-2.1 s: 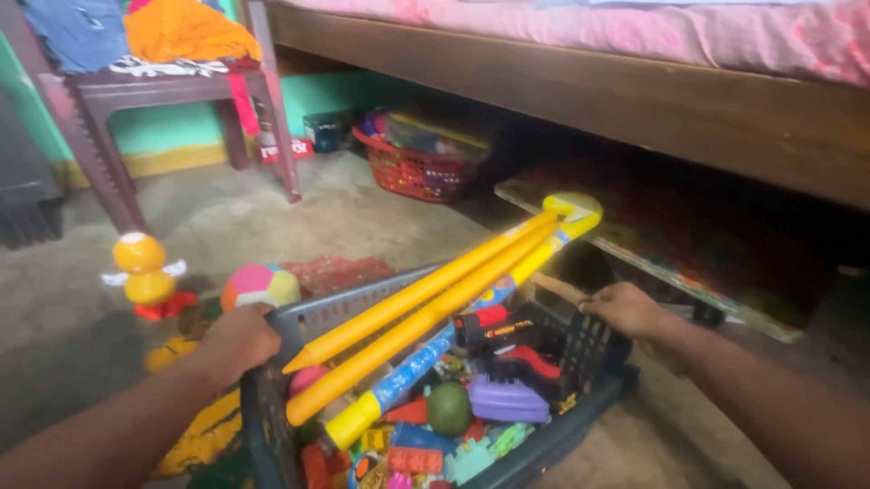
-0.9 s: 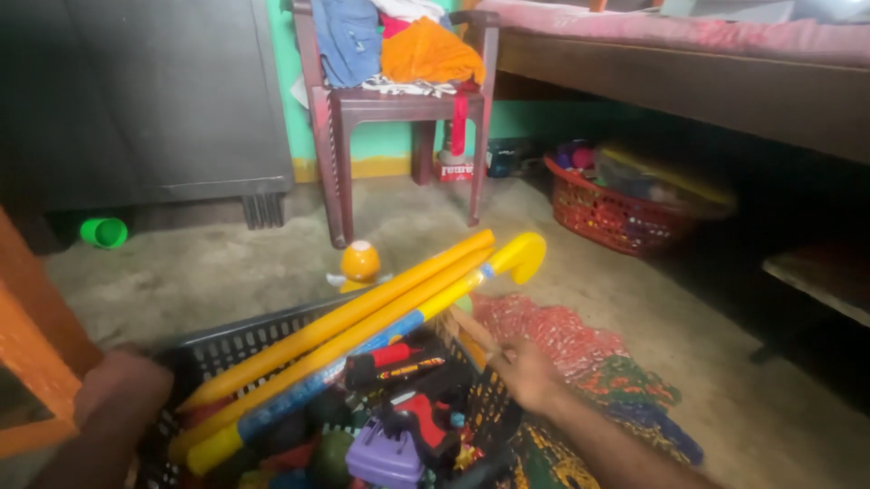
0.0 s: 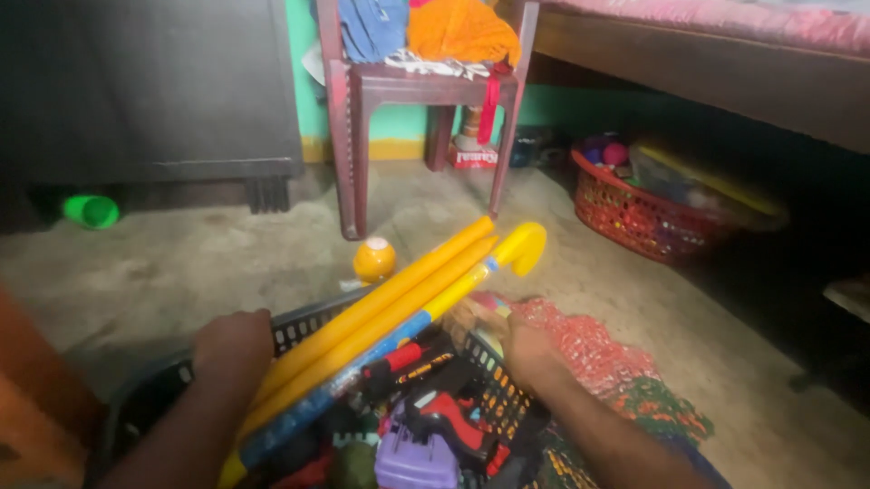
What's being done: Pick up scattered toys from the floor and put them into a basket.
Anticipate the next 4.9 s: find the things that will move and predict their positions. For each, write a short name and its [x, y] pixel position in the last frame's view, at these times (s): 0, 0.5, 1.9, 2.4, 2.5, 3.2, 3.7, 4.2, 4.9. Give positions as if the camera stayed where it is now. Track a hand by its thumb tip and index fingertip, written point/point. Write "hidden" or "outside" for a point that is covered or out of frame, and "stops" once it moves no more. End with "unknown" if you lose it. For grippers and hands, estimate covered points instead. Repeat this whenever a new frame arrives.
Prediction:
dark plastic basket of toys: [340, 414] [310, 419] [327, 468] outside outside outside [417, 388] [480, 351] [487, 335]
multicolored soft ball: [487, 310] [487, 310] [485, 290] [446, 364] stops
left hand: [261, 335]/[260, 334] [235, 344]/[235, 345] [201, 385]/[156, 344] [147, 407]/[103, 370] [164, 405]/[132, 378] outside [211, 406]/[183, 411] [323, 344]/[309, 352] [347, 326]/[322, 322]
right hand: [502, 338]/[512, 330] [480, 344]/[488, 338] [488, 306]/[496, 210] [250, 477]/[274, 370] [319, 416]/[340, 341] [443, 376]/[445, 352] [554, 309]/[558, 299] [596, 306]/[599, 273] [562, 262]/[561, 263]

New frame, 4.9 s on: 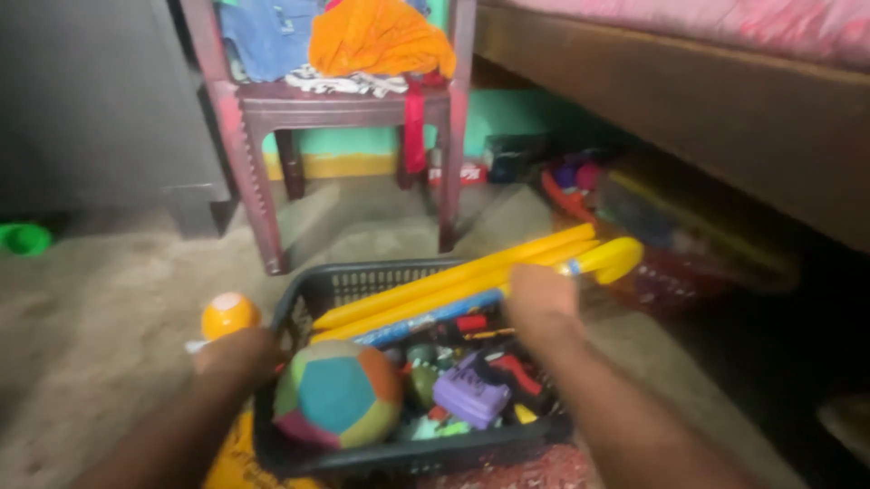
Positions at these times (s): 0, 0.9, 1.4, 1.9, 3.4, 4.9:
dark plastic basket of toys: [421, 369] [450, 379] [450, 379] [450, 379] [450, 379] hidden
yellow toy duck: [230, 330] [186, 359] [157, 359] [304, 290] hidden hidden
left hand: [291, 352]/[271, 346] [186, 348]/[168, 338] [187, 350]/[166, 341] [306, 273]/[286, 255] [172, 193]/[142, 176] outside
right hand: [515, 292]/[517, 292] [245, 354]/[248, 310] [235, 365]/[242, 316] [403, 263]/[437, 197] [219, 197]/[245, 164] outside

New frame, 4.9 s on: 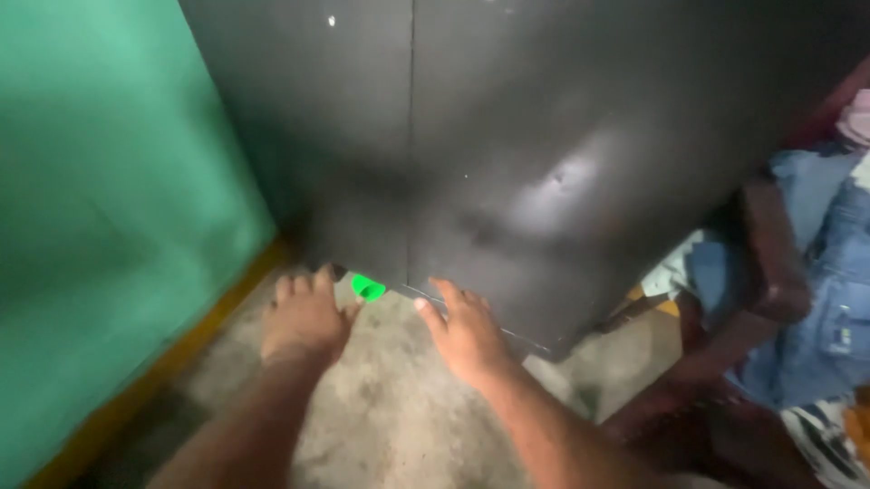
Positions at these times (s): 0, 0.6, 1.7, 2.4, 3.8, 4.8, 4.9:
green plastic cup: [367, 287] [367, 287] [442, 278] [404, 276] [391, 239] [737, 288] [777, 311]
left hand: [361, 299]/[324, 263] [369, 270]/[332, 247] [379, 290]/[349, 273] [365, 295]/[333, 276] [377, 273]/[369, 253] [716, 289]/[721, 221] [748, 306]/[755, 234]
right hand: [419, 302]/[433, 275] [417, 283]/[422, 266] [429, 288]/[434, 271] [404, 295]/[395, 284] [405, 274]/[414, 253] [724, 318]/[746, 318] [756, 342]/[782, 342]

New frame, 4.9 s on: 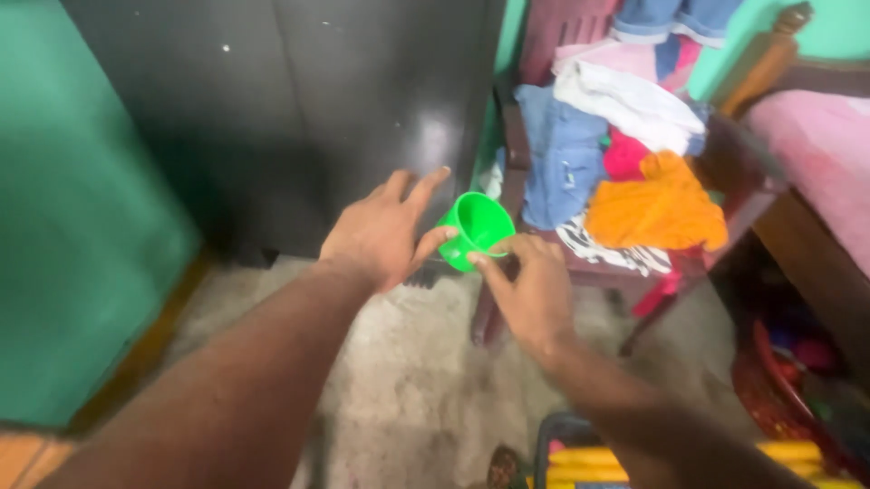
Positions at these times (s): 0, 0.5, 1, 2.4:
green plastic cup: [476, 231] [553, 361] [681, 463] outside
left hand: [449, 235]/[441, 171] [498, 373]/[517, 303] outside/[557, 428] outside/[579, 429]
right hand: [474, 261]/[496, 253] [548, 404]/[574, 388] outside outside/[697, 488]

